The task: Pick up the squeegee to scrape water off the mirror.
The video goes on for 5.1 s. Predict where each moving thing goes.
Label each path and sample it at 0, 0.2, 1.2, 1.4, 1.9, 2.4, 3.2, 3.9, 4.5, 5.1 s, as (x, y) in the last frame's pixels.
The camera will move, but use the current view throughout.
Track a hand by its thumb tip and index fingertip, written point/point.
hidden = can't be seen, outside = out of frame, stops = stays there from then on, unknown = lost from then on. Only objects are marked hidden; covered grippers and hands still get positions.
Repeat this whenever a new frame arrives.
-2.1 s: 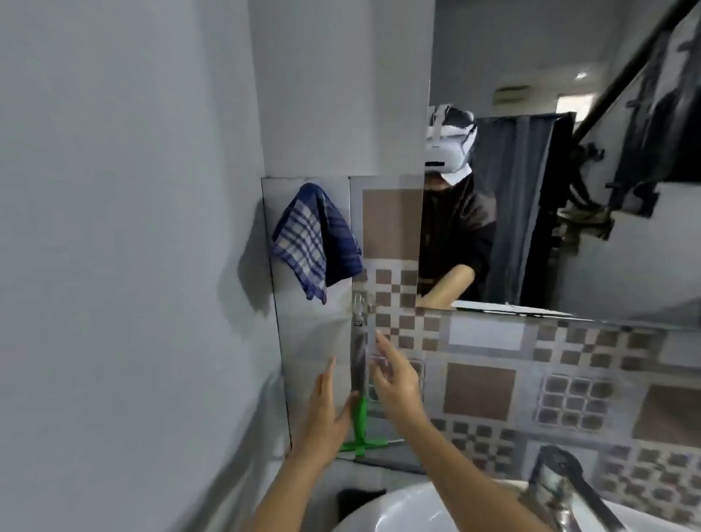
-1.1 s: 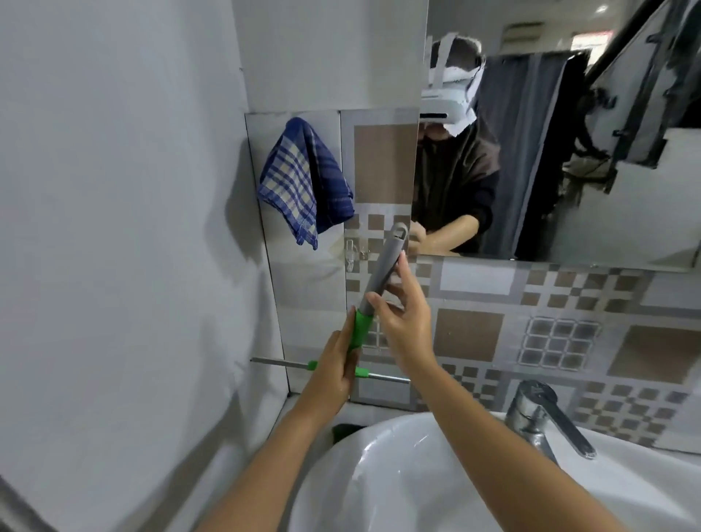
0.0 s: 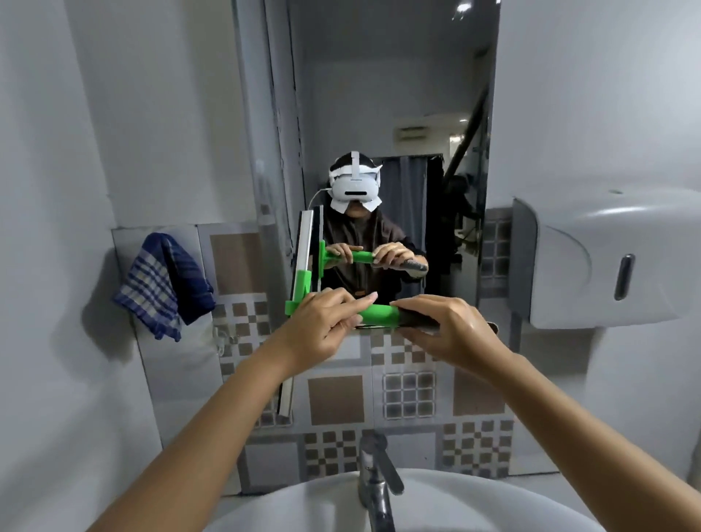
green and gray squeegee: (380, 316) (372, 243) (300, 25) (307, 24) (366, 26) (460, 26) (403, 93) (303, 126) (369, 117) (422, 119)
left hand: (359, 311)/(373, 281) (347, 241)/(357, 219) (322, 225)/(278, 188) (322, 224)/(278, 188) (321, 222)/(277, 186) (322, 224)/(278, 191) (321, 231)/(280, 191) (316, 228)/(279, 194) (319, 231)/(283, 203) (326, 226)/(286, 195)
right hand: (396, 327)/(388, 297) (389, 261)/(380, 228) (319, 28)/outside (330, 28)/outside (398, 37)/outside (484, 53)/(473, 11) (396, 114)/(425, 87) (312, 164)/(331, 125) (390, 139)/(379, 90) (442, 143)/(437, 99)

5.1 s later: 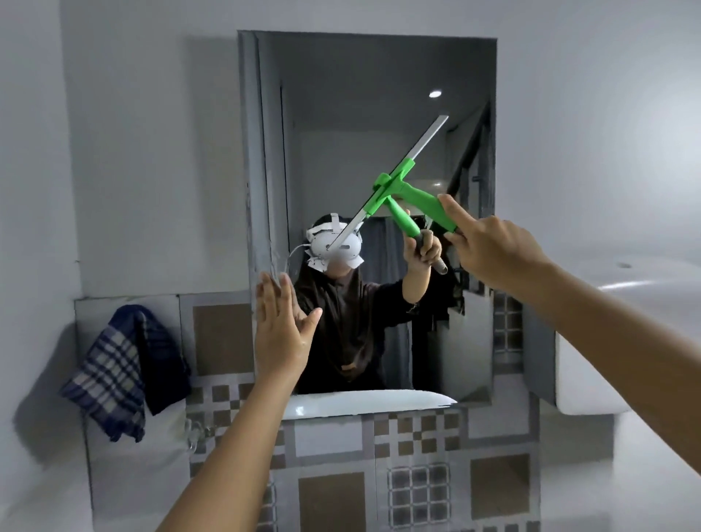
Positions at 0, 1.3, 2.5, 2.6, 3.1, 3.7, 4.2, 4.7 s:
green and gray squeegee: (429, 205) (358, 292) (339, 317) (344, 317) (379, 319) (440, 329) (440, 364) (380, 392)
left hand: (320, 308)/(279, 272) (303, 343)/(276, 294) (307, 388)/(265, 362) (305, 390)/(263, 363) (281, 370)/(262, 348) (291, 246)/(273, 213) (289, 249)/(272, 212) (288, 255)/(272, 215)
right hand: (450, 229)/(443, 186) (337, 312)/(376, 291) (360, 368)/(357, 323) (368, 375)/(362, 329) (417, 359)/(402, 319) (463, 376)/(458, 320) (438, 403)/(455, 356) (360, 417)/(387, 392)

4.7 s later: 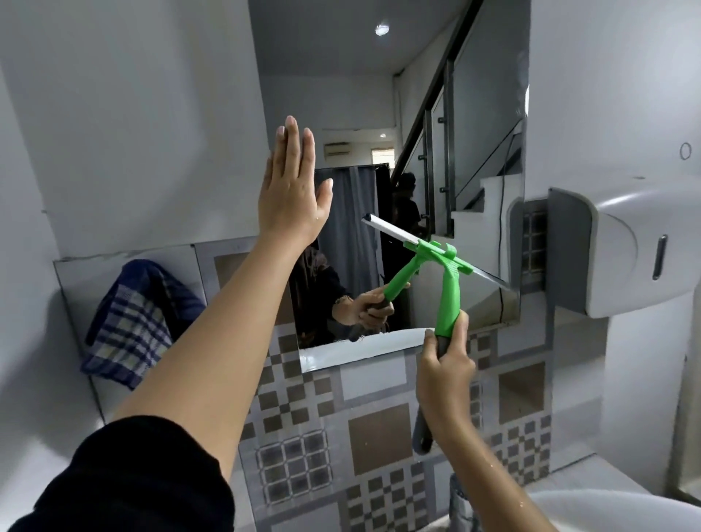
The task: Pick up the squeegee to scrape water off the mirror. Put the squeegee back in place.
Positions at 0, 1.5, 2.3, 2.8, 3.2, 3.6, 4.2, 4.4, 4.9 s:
green and gray squeegee: (449, 305) (498, 337) (446, 376) (393, 409) (399, 426) (415, 385) (402, 348) (358, 356) (260, 445)
left hand: (327, 177)/(303, 127) (337, 223)/(314, 181) (337, 227)/(312, 181) (335, 247)/(317, 204) (333, 263)/(318, 217) (387, 282)/(382, 252) (379, 392)/(369, 332) (336, 424)/(316, 367) (259, 512)/(236, 451)
right hand: (434, 332)/(455, 304) (511, 374)/(520, 330) (435, 405)/(452, 371) (387, 451)/(414, 405) (402, 477)/(426, 425) (424, 438)/(435, 377) (433, 329)/(409, 295) (393, 317)/(403, 271) (252, 399)/(298, 335)

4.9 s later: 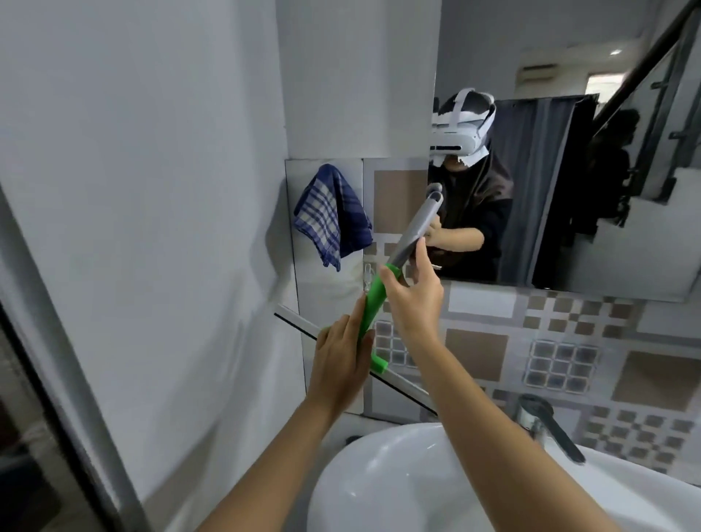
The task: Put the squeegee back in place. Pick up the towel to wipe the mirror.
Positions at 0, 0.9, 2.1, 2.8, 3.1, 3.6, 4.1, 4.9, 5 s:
green and gray squeegee: (378, 293) (341, 351) (367, 366) stops
blue plaid towel: (332, 215) (332, 215) (332, 215) (341, 219) (358, 202) (393, 169) (463, 256) (484, 240) (487, 244)
left hand: (369, 328)/(363, 291) (352, 381)/(334, 347) (345, 362)/(343, 341) (338, 190)/(338, 156) (350, 182)/(349, 147) (386, 129)/(364, 79) (477, 207)/(507, 175) (485, 202)/(490, 149) (485, 209)/(498, 156)
right hand: (379, 265)/(420, 236) (335, 339)/(352, 304) (364, 342)/(373, 316) (359, 203)/(353, 192) (377, 153)/(369, 147) (406, 54)/(391, 48) (485, 137)/(467, 125) (547, 223)/(513, 213) (547, 222)/(517, 208)

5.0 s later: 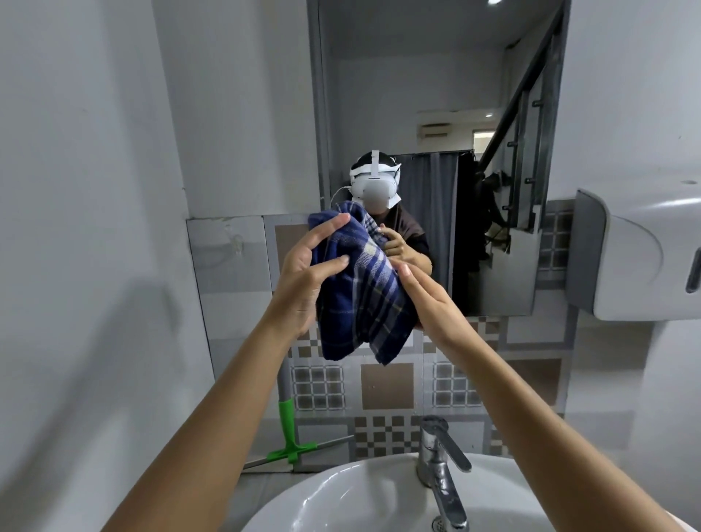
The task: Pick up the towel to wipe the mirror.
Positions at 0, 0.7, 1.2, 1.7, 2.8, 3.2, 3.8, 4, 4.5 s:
blue plaid towel: (363, 287) (390, 293) (426, 323) (400, 304) (412, 96) (411, 97) (398, 54) (356, 20) (507, 14)
left hand: (349, 260)/(352, 217) (381, 262)/(389, 223) (433, 287)/(447, 247) (403, 274)/(396, 234) (393, 74)/(377, 25) (392, 75)/(382, 25) (357, 109)/(336, 74) (358, 123)/(338, 88) (357, 123)/(338, 89)
right hand: (399, 267)/(379, 256) (423, 274)/(413, 253) (481, 274)/(462, 260) (419, 274)/(409, 251) (425, 41)/(422, 31) (455, 27)/(465, 6) (359, 27)/outside (308, 22)/outside outside

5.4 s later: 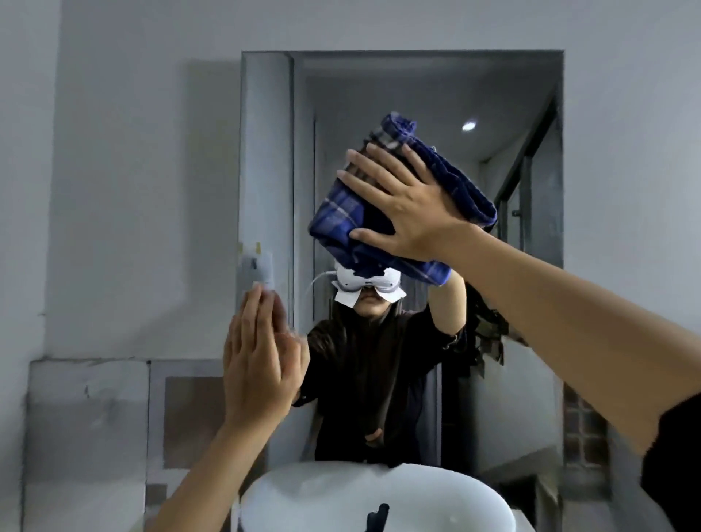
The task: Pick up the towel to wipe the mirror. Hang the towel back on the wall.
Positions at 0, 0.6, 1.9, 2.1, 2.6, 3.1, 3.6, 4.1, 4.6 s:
blue plaid towel: (400, 203) (427, 260) (339, 429) (461, 431) (377, 498) (289, 474) (280, 473) outside outside
left hand: (288, 330)/(270, 291) (294, 174)/(290, 131) (296, 278)/(292, 232) (295, 286)/(292, 242) (290, 341)/(290, 295) (245, 427)/(248, 410) (255, 408)/(259, 405) outside outside
right hand: (348, 228)/(342, 171) (384, 224)/(441, 193) (308, 450)/(302, 393) (427, 410)/(462, 364) (345, 457)/(412, 449) (254, 432)/(321, 415) (248, 498)/(316, 458) outside outside

